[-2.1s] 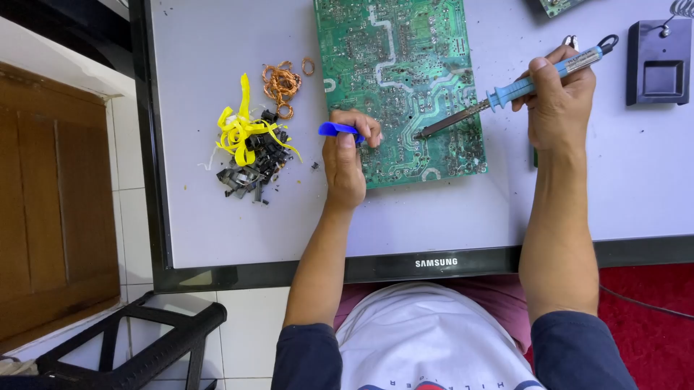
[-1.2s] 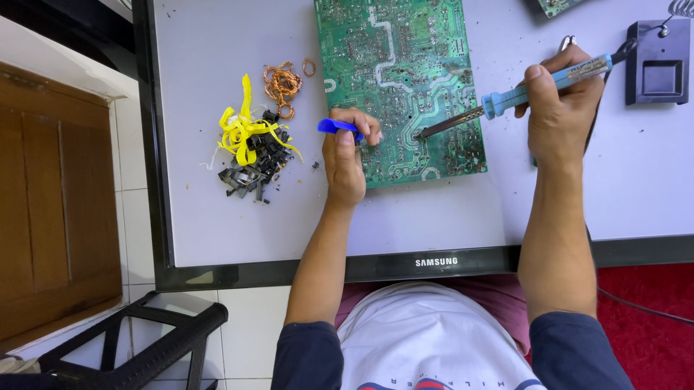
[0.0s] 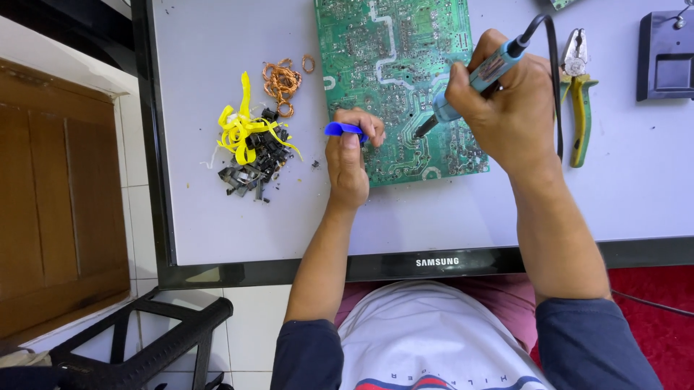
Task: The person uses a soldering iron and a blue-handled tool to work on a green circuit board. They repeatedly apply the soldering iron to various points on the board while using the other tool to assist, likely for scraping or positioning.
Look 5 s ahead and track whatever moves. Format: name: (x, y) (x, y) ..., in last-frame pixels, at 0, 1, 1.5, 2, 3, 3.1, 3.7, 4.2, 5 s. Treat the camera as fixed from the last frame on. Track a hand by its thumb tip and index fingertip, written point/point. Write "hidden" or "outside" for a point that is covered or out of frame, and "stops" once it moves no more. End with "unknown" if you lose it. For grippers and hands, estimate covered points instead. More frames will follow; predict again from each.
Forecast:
light blue soldering iron: (460, 95) (509, 92) (530, 86) (509, 95) (509, 94) (509, 94) (509, 99) (510, 99) (483, 135)
blue and silver desoldering pump: (356, 133) (378, 114) (411, 113) (354, 119) (351, 109) stops
left hand: (353, 133)/(371, 136) (362, 105)/(383, 109) (433, 117)/(430, 110) (329, 117)/(364, 125) (346, 107)/(367, 110) (346, 108)/(367, 111) stops
right hand: (454, 70)/(490, 93) (536, 51)/(548, 68) (570, 42)/(578, 67) (540, 57)/(549, 81) (543, 56)/(549, 77) (545, 53)/(550, 79) (546, 58)/(552, 82) (546, 59)/(554, 81) (488, 122)/(503, 128)

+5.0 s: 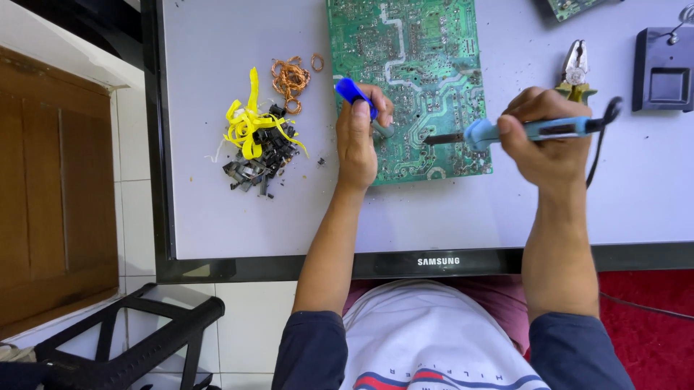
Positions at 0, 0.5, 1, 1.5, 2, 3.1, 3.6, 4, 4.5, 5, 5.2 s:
light blue soldering iron: (491, 133) (471, 128) (471, 125) (516, 109) (526, 113) (519, 112) (517, 111) (512, 96) (501, 94) (505, 92) (498, 92)
blue and silver desoldering pump: (367, 107) (361, 109) (359, 110) (378, 112) (395, 113) (375, 123) (372, 106) (363, 104) stops
left hand: (363, 105)/(383, 109) (350, 103)/(377, 106) (342, 100)/(365, 105) (366, 103)/(386, 110) (387, 107)/(406, 112) (368, 117)/(389, 142) (374, 107)/(394, 113) (360, 103)/(384, 105) stops
right hand: (497, 121)/(511, 127) (451, 109)/(476, 133) (458, 107)/(484, 131) (551, 71)/(556, 100) (566, 76)/(569, 98) (557, 77)/(560, 101) (551, 78)/(553, 101) (552, 72)/(549, 93) (534, 75)/(534, 90) (541, 72)/(542, 86) (530, 74)/(529, 90)

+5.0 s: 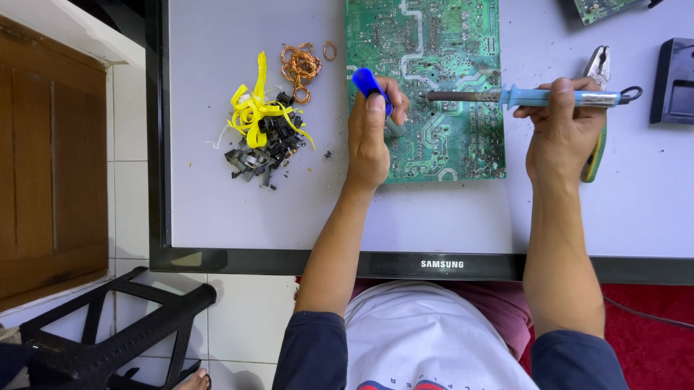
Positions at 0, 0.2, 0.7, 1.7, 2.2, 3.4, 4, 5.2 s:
right hand: (564, 79)/(562, 94) (554, 81)/(549, 97) (562, 80)/(559, 94) (564, 79)/(565, 92) (558, 79)/(559, 93) (570, 78)/(569, 95) (569, 78)/(569, 96) (539, 86)/(539, 88)

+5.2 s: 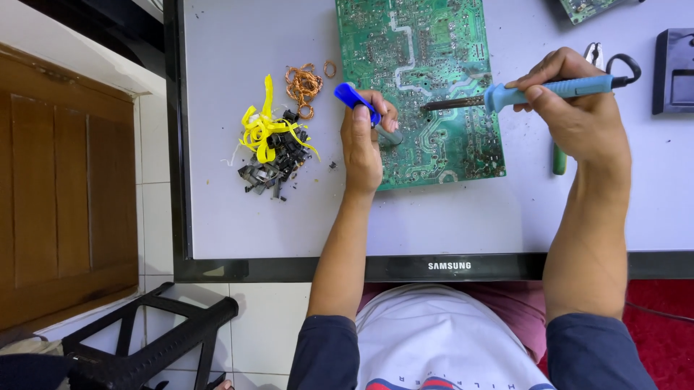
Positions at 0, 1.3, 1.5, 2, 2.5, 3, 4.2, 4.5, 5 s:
light blue soldering iron: (510, 96) (530, 101) (530, 94) (530, 74) (517, 76) (499, 99) (510, 97) (524, 94) (524, 94)
blue and silver desoldering pump: (369, 113) (392, 74) (401, 75) (373, 72) (376, 79) (368, 75) (375, 79) (384, 77) (389, 72)
left hand: (363, 110)/(384, 112) (384, 69)/(405, 70) (400, 70)/(416, 71) (392, 68)/(396, 72) (370, 70)/(391, 93) (362, 66)/(383, 72) (363, 74)/(384, 76) (371, 70)/(391, 72) (404, 69)/(406, 69)
right hand: (527, 86)/(528, 88) (559, 94)/(563, 95) (558, 82)/(567, 85) (586, 31)/(559, 59) (553, 41)/(555, 64) (511, 80)/(524, 95) (531, 79)/(549, 98) (551, 71)/(569, 93) (549, 71)/(564, 91)

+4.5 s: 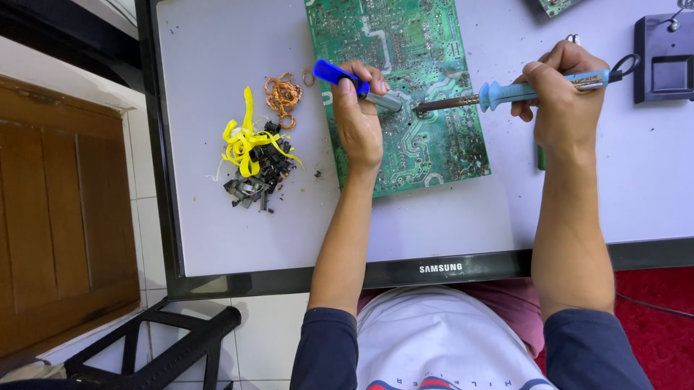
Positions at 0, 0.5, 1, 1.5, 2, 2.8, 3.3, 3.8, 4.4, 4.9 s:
light blue soldering iron: (503, 93) (503, 93) (494, 90) (487, 104) (489, 104) (493, 97) (491, 90) (485, 99) (480, 110) (481, 107)
blue and silver desoldering pump: (359, 87) (364, 82) (343, 99) (350, 87) (334, 89) (340, 89) (340, 89) (339, 88) (340, 81) (350, 79)
left hand: (344, 81)/(366, 81) (378, 78)/(381, 78) (311, 95)/(356, 106) (345, 81)/(367, 85) (321, 80)/(343, 81) (331, 82)/(353, 84) (330, 82)/(352, 84) (330, 82)/(351, 83) (324, 73)/(345, 72) (334, 71)/(354, 71)
right hand: (529, 69)/(548, 90) (527, 69)/(543, 89) (518, 62)/(531, 86) (497, 93)/(514, 102) (497, 100)/(515, 102) (507, 79)/(521, 89) (510, 70)/(524, 81) (495, 89)/(513, 93) (486, 109)/(504, 113) (492, 102)/(509, 109)

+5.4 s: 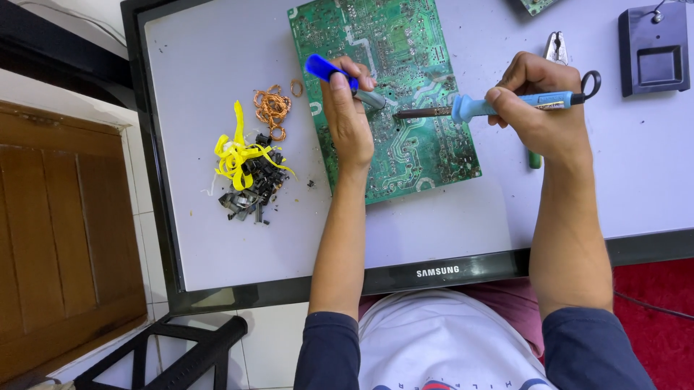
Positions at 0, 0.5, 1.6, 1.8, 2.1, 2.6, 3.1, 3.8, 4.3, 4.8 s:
light blue soldering iron: (477, 107) (481, 96) (483, 90) (476, 91) (476, 93) (476, 98) (471, 91) (466, 96) stops
blue and silver desoldering pump: (348, 83) (335, 89) (339, 99) (335, 101) (311, 102) stops
left hand: (336, 79)/(358, 76) (350, 82)/(354, 78) (333, 93)/(358, 96) (328, 94)/(352, 95) (294, 95)/(320, 93) stops
right hand: (489, 90)/(510, 104) (494, 76)/(511, 93) (506, 67)/(519, 83) (498, 70)/(511, 85) (497, 69)/(509, 86) (494, 69)/(513, 87) (488, 67)/(504, 84) (480, 74)/(499, 87) stops

